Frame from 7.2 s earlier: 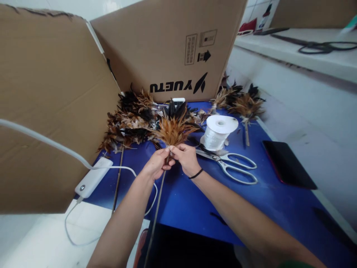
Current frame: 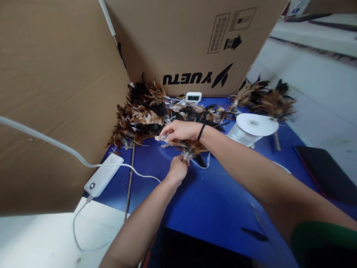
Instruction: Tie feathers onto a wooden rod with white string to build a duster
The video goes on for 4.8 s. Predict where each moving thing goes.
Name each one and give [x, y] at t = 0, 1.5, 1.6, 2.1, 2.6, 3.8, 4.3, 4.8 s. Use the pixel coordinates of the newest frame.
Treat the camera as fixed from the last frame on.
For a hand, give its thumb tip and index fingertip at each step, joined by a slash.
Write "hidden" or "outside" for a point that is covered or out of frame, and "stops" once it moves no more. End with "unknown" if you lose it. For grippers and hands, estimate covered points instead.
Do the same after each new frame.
feather duster on a wooden rod: [190, 150] [192, 152] [193, 152] [192, 155] [191, 144] [193, 137] [194, 134] [194, 133]
white string: [205, 165] [205, 165] [205, 165] [205, 165] hidden [219, 150] stops
right hand: [171, 140]/[161, 140] [188, 153]/[184, 154] [189, 153]/[184, 154] [186, 151]/[183, 149] [196, 169]/[197, 160] [194, 155]/[190, 159] [192, 149]/[197, 160] [193, 149]/[198, 160]

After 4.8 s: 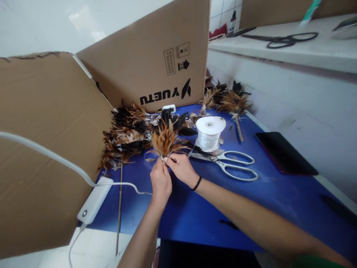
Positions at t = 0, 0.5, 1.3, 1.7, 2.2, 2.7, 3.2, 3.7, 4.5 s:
left hand: [163, 163]/[167, 162] [164, 164]/[168, 164] [164, 162]/[164, 156] [164, 163]/[162, 156] [169, 163]/[165, 153] [166, 161]/[168, 156] [172, 157]/[172, 160] [161, 162]/[164, 166] [164, 167]/[162, 161]

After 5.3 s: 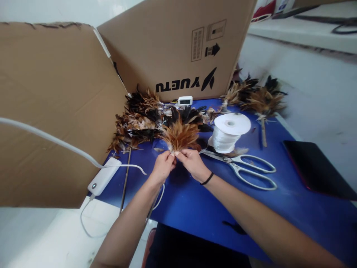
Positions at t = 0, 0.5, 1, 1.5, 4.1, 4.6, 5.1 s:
feather duster on a wooden rod: [178, 140] [177, 143] [178, 145] [178, 145] [179, 148] stops
right hand: [175, 152]/[178, 161] [174, 155]/[179, 162] [175, 156]/[178, 162] [175, 157]/[178, 164] [175, 158]/[180, 156] [178, 158]/[180, 154] [179, 156]/[180, 152]

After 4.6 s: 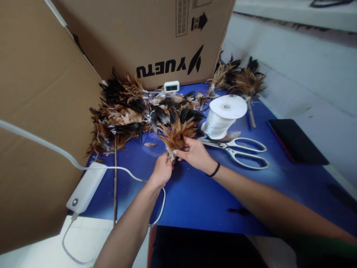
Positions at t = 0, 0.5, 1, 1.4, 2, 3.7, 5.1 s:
black smartphone with red edge: [296, 141] [296, 141] [296, 141] [296, 141] [304, 125] [299, 141] [299, 141]
right hand: [174, 152]/[175, 147] [175, 150]/[175, 145] [175, 151]/[174, 145] [172, 152]/[170, 147] [280, 137]/[302, 132] [274, 143]/[274, 135] [102, 154]/[107, 157]

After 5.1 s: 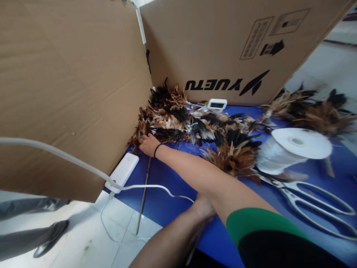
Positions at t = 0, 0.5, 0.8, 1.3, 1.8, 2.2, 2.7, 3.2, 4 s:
feather duster on a wooden rod: hidden [220, 171] [218, 165] [223, 163] [223, 165] [224, 165] [229, 166] stops
tuft of brown feathers: [142, 134] [145, 128] [185, 136] [220, 214] [244, 171] [234, 167] [234, 167] [231, 165] [230, 164]
right hand: [141, 148]/[143, 151] [149, 117]/[148, 112] [209, 143]/[208, 134] [245, 222]/[227, 216] [250, 192]/[252, 194] [231, 179]/[236, 182] [229, 180]/[234, 183] [234, 181]/[233, 180] [228, 184]/[230, 191]

